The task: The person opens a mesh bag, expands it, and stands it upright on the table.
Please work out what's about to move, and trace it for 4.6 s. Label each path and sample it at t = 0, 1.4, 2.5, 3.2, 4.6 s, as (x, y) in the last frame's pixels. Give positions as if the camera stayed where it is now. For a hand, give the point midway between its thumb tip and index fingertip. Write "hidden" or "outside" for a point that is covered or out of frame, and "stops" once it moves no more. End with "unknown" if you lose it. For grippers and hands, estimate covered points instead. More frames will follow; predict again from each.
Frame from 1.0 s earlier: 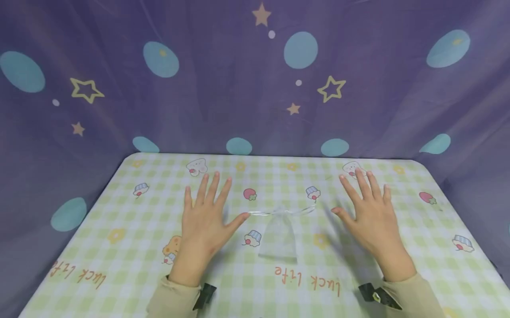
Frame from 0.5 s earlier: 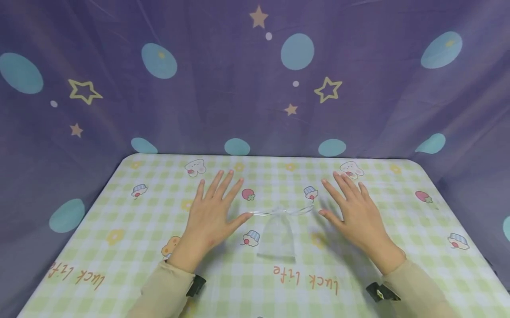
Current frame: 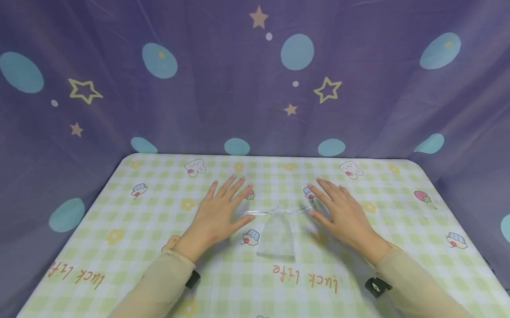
white sheer mesh drawstring bag: (277, 234) (277, 233) (285, 235) (286, 230) (275, 225)
left hand: (247, 201) (271, 208) (272, 206) (273, 204) (268, 198)
right hand: (303, 199) (283, 206) (283, 207) (283, 202) (283, 198)

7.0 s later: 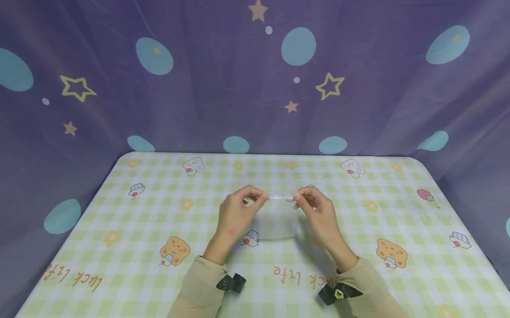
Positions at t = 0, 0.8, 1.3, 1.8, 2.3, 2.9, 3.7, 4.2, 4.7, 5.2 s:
right hand: (289, 196) (293, 193) (295, 193) (296, 194) (296, 197) (302, 193) (297, 201) (295, 202) stops

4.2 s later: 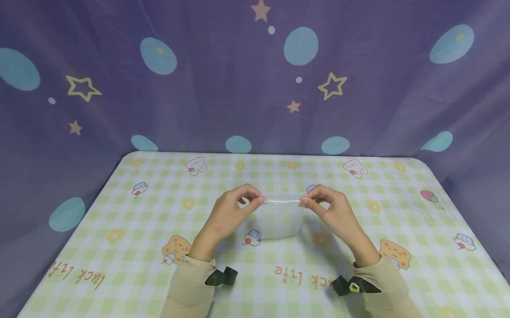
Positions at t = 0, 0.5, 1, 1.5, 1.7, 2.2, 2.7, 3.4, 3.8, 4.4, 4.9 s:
white sheer mesh drawstring bag: (280, 216) (279, 214) (281, 211) (283, 199) (280, 195) (282, 194) (287, 189) (287, 196) (283, 200) (281, 206) (282, 214)
left hand: (258, 200) (261, 200) (261, 194) (264, 196) (261, 194) (257, 191) (252, 191) (265, 209) (261, 201) stops

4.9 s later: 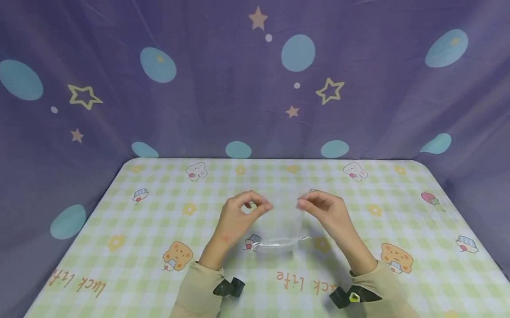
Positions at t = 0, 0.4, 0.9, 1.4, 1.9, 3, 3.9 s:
white sheer mesh drawstring bag: (282, 218) (282, 219) (281, 217) (285, 220) (288, 223) (297, 227) (283, 209)
left hand: (264, 206) (271, 204) (270, 207) (276, 208) (269, 201) (277, 217) (270, 207)
right hand: (294, 203) (294, 203) (288, 207) (293, 204) (291, 208) (286, 209) (285, 207)

